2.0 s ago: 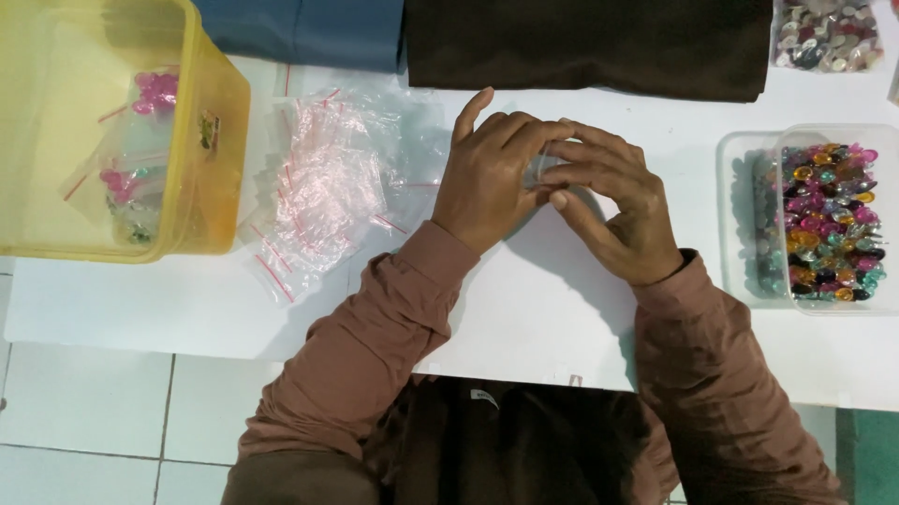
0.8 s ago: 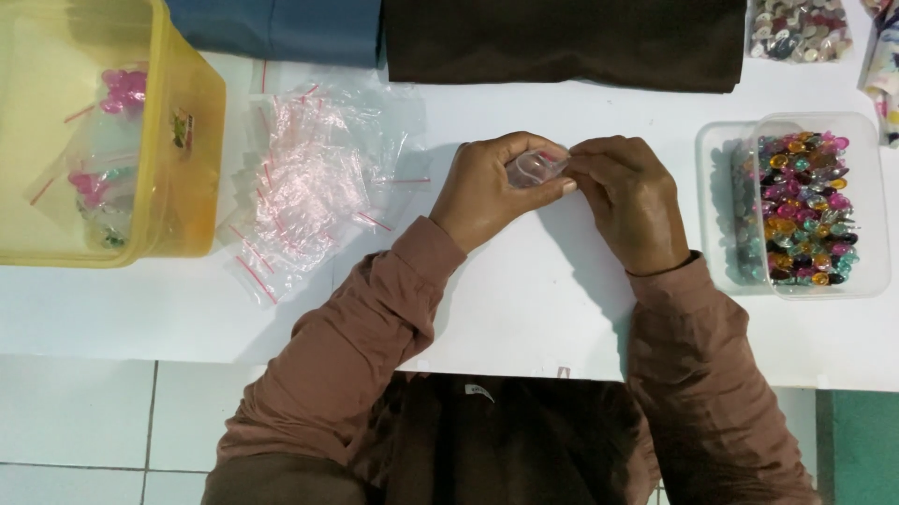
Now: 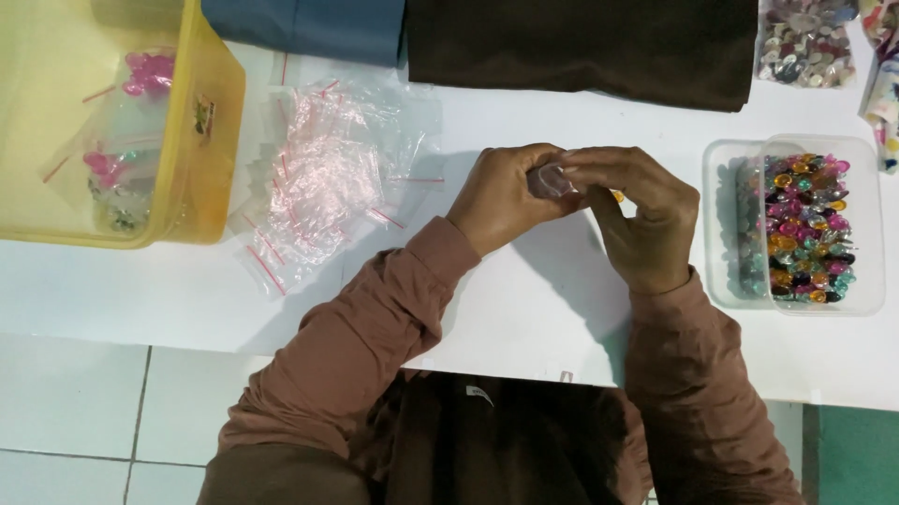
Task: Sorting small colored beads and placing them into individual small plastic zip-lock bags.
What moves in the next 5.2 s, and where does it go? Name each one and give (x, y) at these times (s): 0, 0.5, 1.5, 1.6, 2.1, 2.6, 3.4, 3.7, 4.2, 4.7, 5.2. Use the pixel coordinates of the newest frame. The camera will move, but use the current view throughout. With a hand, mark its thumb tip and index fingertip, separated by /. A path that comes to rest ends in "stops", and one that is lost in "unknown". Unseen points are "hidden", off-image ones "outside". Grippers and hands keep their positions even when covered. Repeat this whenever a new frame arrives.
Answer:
small clear zip-lock bag: (552, 180) (550, 179) (554, 171) (554, 170) (552, 171) (546, 152) (556, 172) (556, 173) (548, 163) (577, 153) (569, 171)
amber bead: (617, 195) (617, 195) (617, 195) (617, 195) (617, 195) (617, 195) (616, 169) hidden hidden hidden hidden
left hand: (588, 199)/(578, 173) (588, 203)/(581, 178) (585, 195)/(584, 161) (584, 197)/(586, 160) (585, 193)/(582, 165) (586, 171)/(581, 142) (594, 196)/(593, 164) (594, 197)/(586, 160) (582, 194)/(576, 139) (580, 195)/(584, 144) (583, 154)/(586, 132)
right hand: (573, 172)/(564, 167) (580, 170)/(561, 175) (595, 173)/(584, 172) (609, 162)/(597, 157) (589, 153)/(572, 153) (632, 193)/(622, 160) (625, 171)/(621, 152) (586, 160)/(577, 149) (548, 174)/(560, 164) (629, 131)/(639, 125) (599, 146)/(610, 129)

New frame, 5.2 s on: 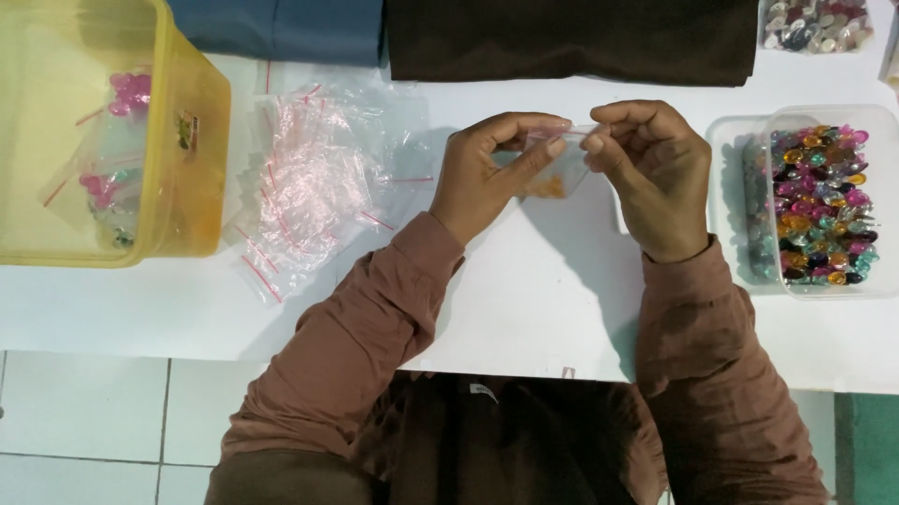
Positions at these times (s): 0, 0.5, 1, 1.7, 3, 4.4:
small clear zip-lock bag: (556, 163) (553, 165) (558, 165) (563, 153) (571, 199) (606, 109)
left hand: (567, 145)/(570, 122) (563, 146)/(561, 134) (566, 150)/(568, 138) (555, 138)/(555, 135) (560, 152)/(582, 165) (563, 158)/(565, 125)
right hand: (587, 135)/(597, 116) (570, 146)/(580, 137) (577, 141)/(583, 140) (589, 135)/(595, 135) (577, 174)/(550, 163) (563, 163)/(570, 151)

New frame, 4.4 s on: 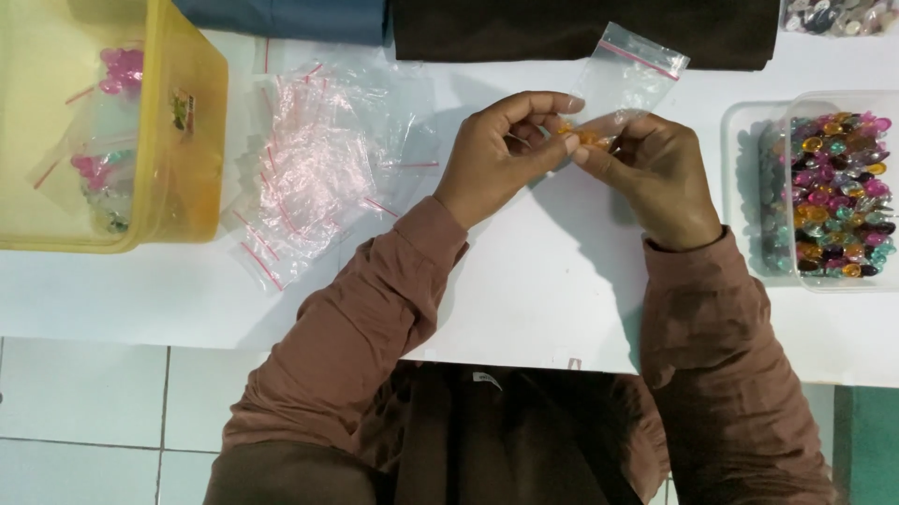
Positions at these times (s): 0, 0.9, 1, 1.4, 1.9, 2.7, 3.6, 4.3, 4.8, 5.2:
small clear zip-lock bag: (621, 93) (586, 123) (592, 127) (591, 129) (591, 129) (589, 106) (563, 158) (562, 160) (602, 117) (567, 108)
left hand: (575, 144)/(578, 109) (570, 146)/(565, 120) (560, 132)/(567, 115) (560, 137)/(565, 113) (556, 138)/(568, 117) (560, 117)/(559, 83) (566, 125)/(566, 120) (567, 126)/(561, 128) (576, 179)/(577, 138) (533, 86)/(525, 49)
right hand: (574, 149)/(581, 137) (639, 100)/(640, 94) (644, 100)/(639, 93) (640, 99)/(635, 86) (646, 97)/(640, 90) (594, 132)/(600, 126) (585, 141)/(585, 131) (596, 126)/(595, 134) (647, 97)/(649, 109) (593, 138)/(595, 146)

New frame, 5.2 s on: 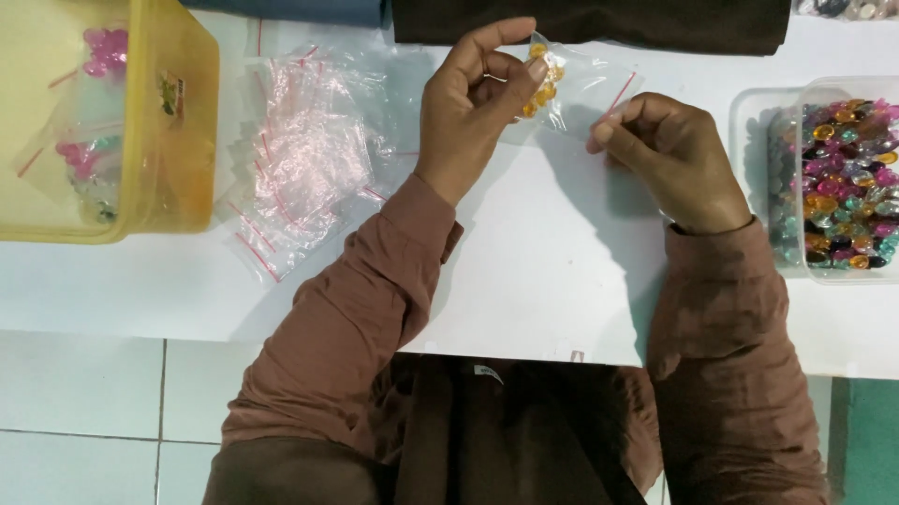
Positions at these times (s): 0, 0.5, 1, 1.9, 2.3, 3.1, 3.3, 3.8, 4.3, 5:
small clear zip-lock bag: (573, 93) (576, 97) (574, 105) (597, 93) (594, 134) (571, 137) (570, 138) (574, 141) (604, 94) (548, 125)
left hand: (539, 69)/(531, 30) (543, 73)/(539, 28) (544, 80)/(550, 45) (545, 97)/(555, 56) (589, 164)/(594, 130) (571, 112)/(569, 113) (569, 104)/(567, 107) (572, 105)/(570, 114) (536, 74)/(563, 70) (544, 84)/(564, 57)
right hand: (599, 125)/(601, 133) (599, 119)/(596, 145) (598, 123)/(588, 158) (646, 86)/(639, 96) (632, 100)/(621, 105) (594, 128)/(601, 119) (609, 116)/(608, 113) (610, 110)/(614, 114) (638, 106)/(635, 102) (579, 152)/(571, 154)

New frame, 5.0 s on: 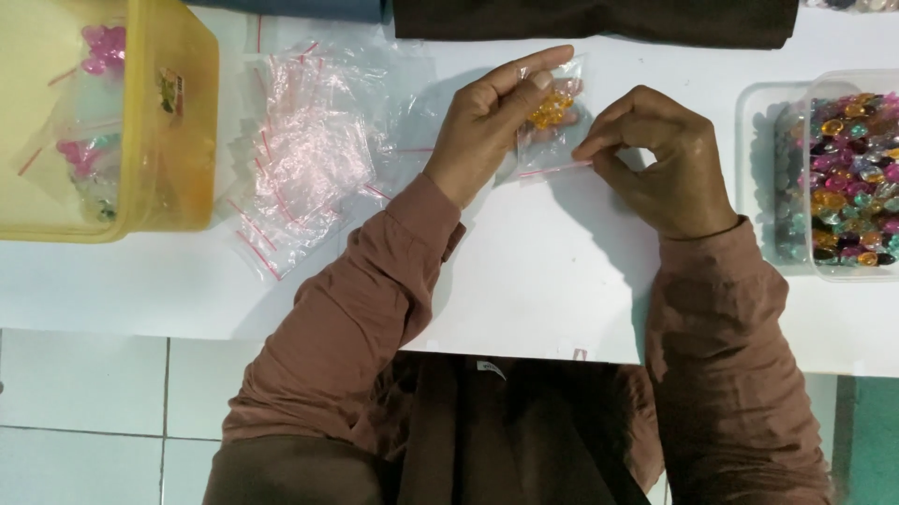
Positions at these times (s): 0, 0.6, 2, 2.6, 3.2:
small clear zip-lock bag: (552, 121) (555, 117) (555, 112) (594, 123) (615, 88)
left hand: (548, 79)/(569, 51) (556, 104)/(559, 47) (544, 84)/(563, 43) (566, 87)/(600, 81) (585, 115)/(590, 88)
right hand: (584, 149)/(576, 150) (594, 139)/(587, 144) (586, 140)/(586, 143) (625, 102)/(653, 98) (589, 143)/(601, 118)

